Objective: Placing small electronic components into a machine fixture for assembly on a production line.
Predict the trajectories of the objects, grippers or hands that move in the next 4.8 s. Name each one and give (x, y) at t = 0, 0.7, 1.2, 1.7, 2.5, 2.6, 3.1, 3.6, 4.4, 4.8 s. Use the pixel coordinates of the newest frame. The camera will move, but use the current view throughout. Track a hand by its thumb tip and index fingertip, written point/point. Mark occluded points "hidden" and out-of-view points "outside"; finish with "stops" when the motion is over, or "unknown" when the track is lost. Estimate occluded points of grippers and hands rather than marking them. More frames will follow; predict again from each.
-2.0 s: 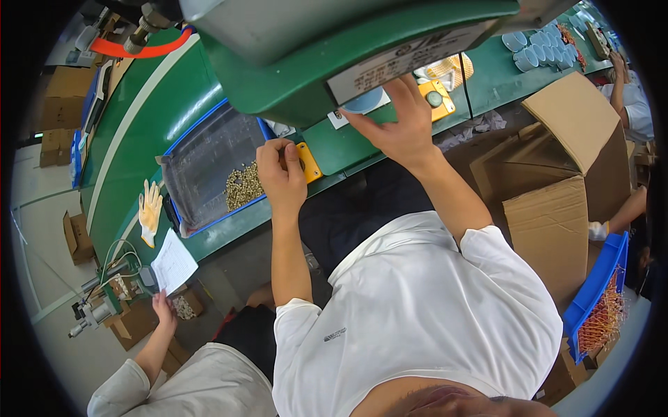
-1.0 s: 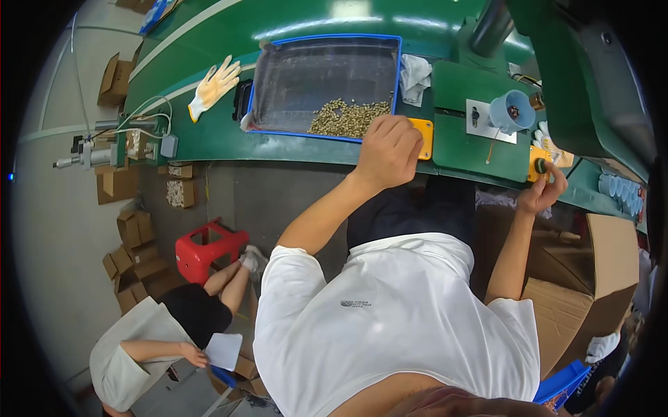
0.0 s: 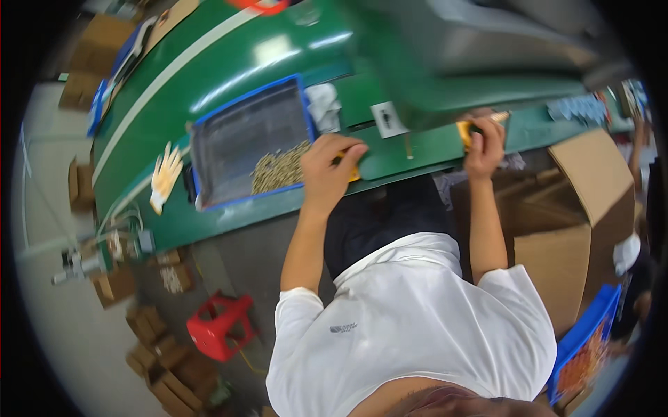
light blue plastic cup with wires: (414, 99) (414, 99) (414, 99) (414, 99) (414, 99) (414, 99) (414, 99) (414, 99) (528, 44) hidden
left hand: (360, 146)/(356, 144) (399, 92)/(397, 87) (355, 101)/(350, 88) (307, 155)/(303, 151) (288, 137)/(285, 130) (287, 137)/(285, 129) (288, 140)/(286, 135) (290, 140)/(288, 138) (297, 148)/(296, 145) (295, 148)/(294, 145)
right hand: (475, 131)/(474, 119) (476, 135)/(474, 123) (470, 137)/(472, 126) (456, 133)/(462, 131) (458, 129)/(462, 124) (463, 131)/(466, 126) (461, 128)/(462, 123) (452, 130)/(458, 123) (510, 28)/(524, 30) (508, 40)/(520, 32)

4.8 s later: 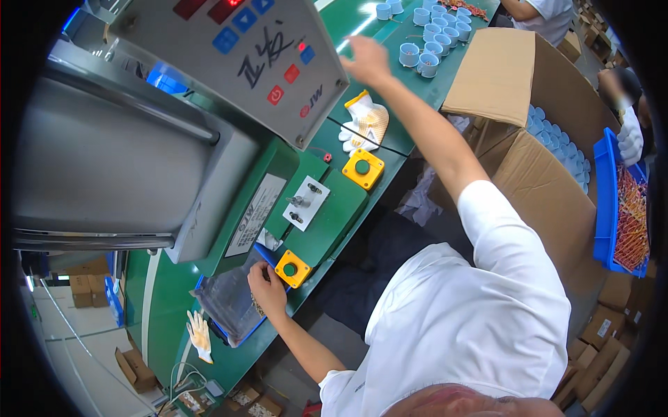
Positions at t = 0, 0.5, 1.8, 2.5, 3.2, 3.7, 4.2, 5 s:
light blue plastic cup with wires: (409, 54) (407, 56) (314, 194) (297, 207) hidden hidden hidden (293, 202)
light blue plastic cup with wires: (428, 65) (426, 54) (396, 91) stops
light blue plastic cup with wires: (433, 51) (430, 45) (393, 69) stops
left hand: (269, 270)/(267, 269) (270, 266)/(267, 263) (267, 264)/(266, 264) (267, 264)/(266, 265) (266, 264)/(266, 265) (265, 270)/(265, 268) (296, 275)/(294, 274) (281, 238)/(280, 238)
right hand: (344, 59)/(347, 42) (401, 61)/(406, 53) (329, 208)/(336, 159) (297, 214)/(292, 181) (298, 217)/(294, 184) (301, 214)/(297, 177) (370, 174)/(367, 165) (365, 169)/(361, 160)

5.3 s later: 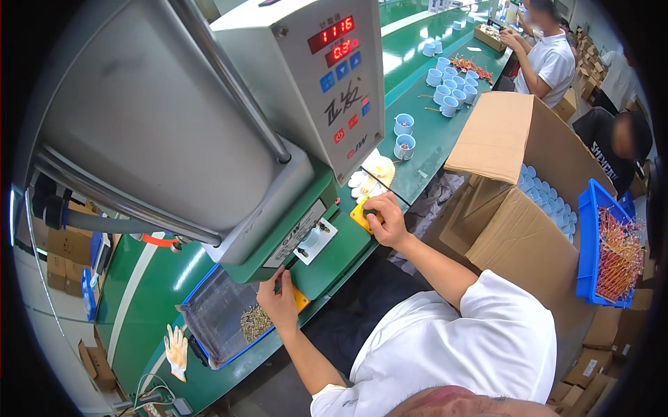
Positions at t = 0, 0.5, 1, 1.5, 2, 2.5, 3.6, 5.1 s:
white work glove with yellow cuff: (373, 177) (373, 177) (373, 177) (373, 177) (373, 177) (373, 177) (410, 196) (396, 261)
left hand: (285, 272)/(281, 267) (286, 260)/(283, 255) (297, 224)/(294, 222) (288, 232)/(284, 225) (286, 299)/(282, 300) (275, 305)/(276, 308) (380, 298)/(383, 295) (399, 276)/(393, 277)
right hand: (369, 215)/(367, 207) (370, 213)/(369, 207) (371, 210)/(370, 205) (368, 213)/(366, 208) (368, 217)/(369, 214) (401, 170)/(402, 161) (419, 224)/(420, 217) (400, 260)/(394, 254)

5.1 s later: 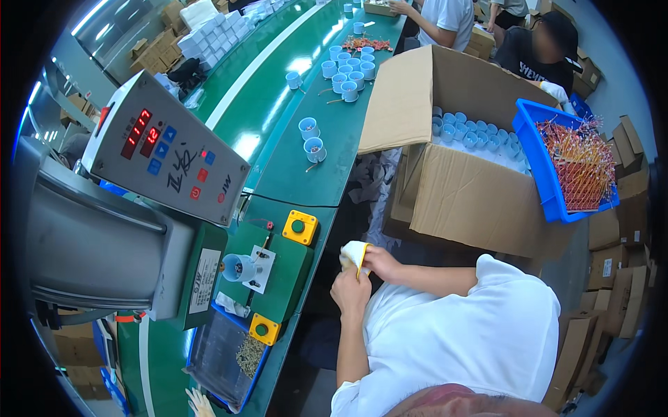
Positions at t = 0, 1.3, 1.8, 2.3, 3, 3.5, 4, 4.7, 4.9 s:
white work glove with yellow cuff: (355, 256) (382, 238) (382, 240) (382, 238) (388, 243) (391, 248) (380, 244) (384, 241) (385, 238)
left hand: (360, 271)/(356, 273) (407, 276)/(399, 270) (410, 279)/(403, 269) (410, 277)/(402, 270) (409, 270)/(399, 265) (395, 269)/(388, 265) (395, 262)/(392, 262) (406, 263)/(395, 266) (405, 256)/(395, 259)
right hand: (358, 254)/(350, 251) (371, 219)/(354, 221) (374, 215)/(354, 223) (374, 216)/(357, 215) (371, 249)/(367, 229) (376, 264)/(368, 253) (369, 260)/(360, 242) (362, 249)/(361, 236) (360, 237)/(360, 230)

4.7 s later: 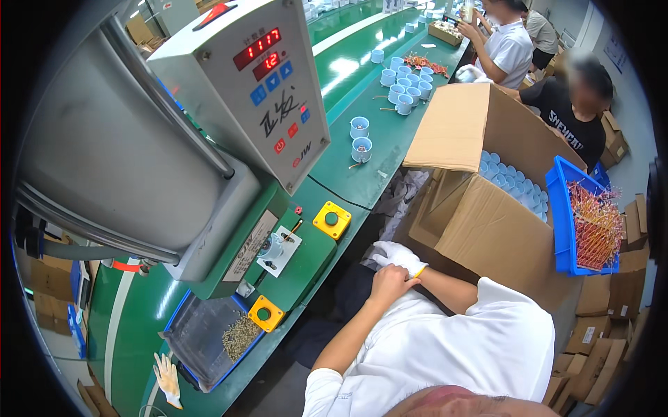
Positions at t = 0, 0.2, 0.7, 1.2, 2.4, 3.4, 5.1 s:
light blue plastic cup with wires: (361, 149) (361, 149) (361, 149) (361, 149) hidden (342, 178) (273, 255)
white work glove with yellow cuff: (398, 256) (399, 254) (395, 258) (378, 236) hidden (374, 195) (320, 241)
left hand: (417, 282)/(405, 282) (417, 275)/(406, 275) (415, 290)/(406, 291) (310, 311)/(305, 311) (244, 317)/(237, 310) (244, 324)/(241, 323) (237, 331)/(233, 330)
right hand: (375, 259)/(377, 246) (376, 247)/(376, 240) (380, 242)/(377, 234) (350, 229)/(350, 223) (329, 108)/(331, 93) (338, 182)/(346, 148) (275, 258)/(268, 232)

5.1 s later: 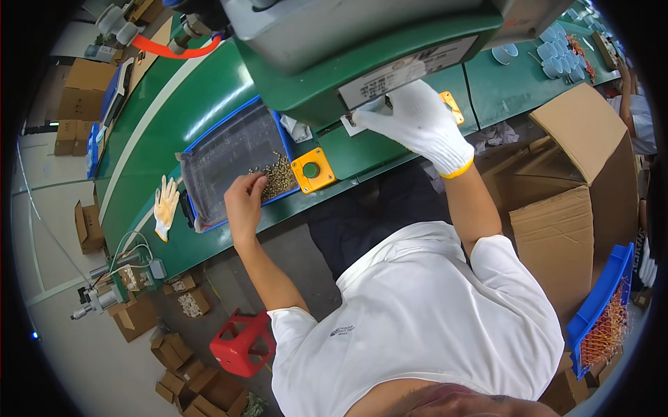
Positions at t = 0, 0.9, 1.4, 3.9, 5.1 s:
white work glove with yellow cuff: (423, 125) (460, 135) (457, 137) (604, 227) (466, 155)
left hand: (263, 178)/(259, 175) (313, 170)/(308, 168) (321, 140)/(317, 135) (321, 116)/(312, 111) (366, 85)/(353, 75)
right hand: (360, 115)/(365, 82) (441, 118)/(440, 105) (437, 116)/(440, 101) (569, 178)/(576, 131) (449, 130)/(454, 109)

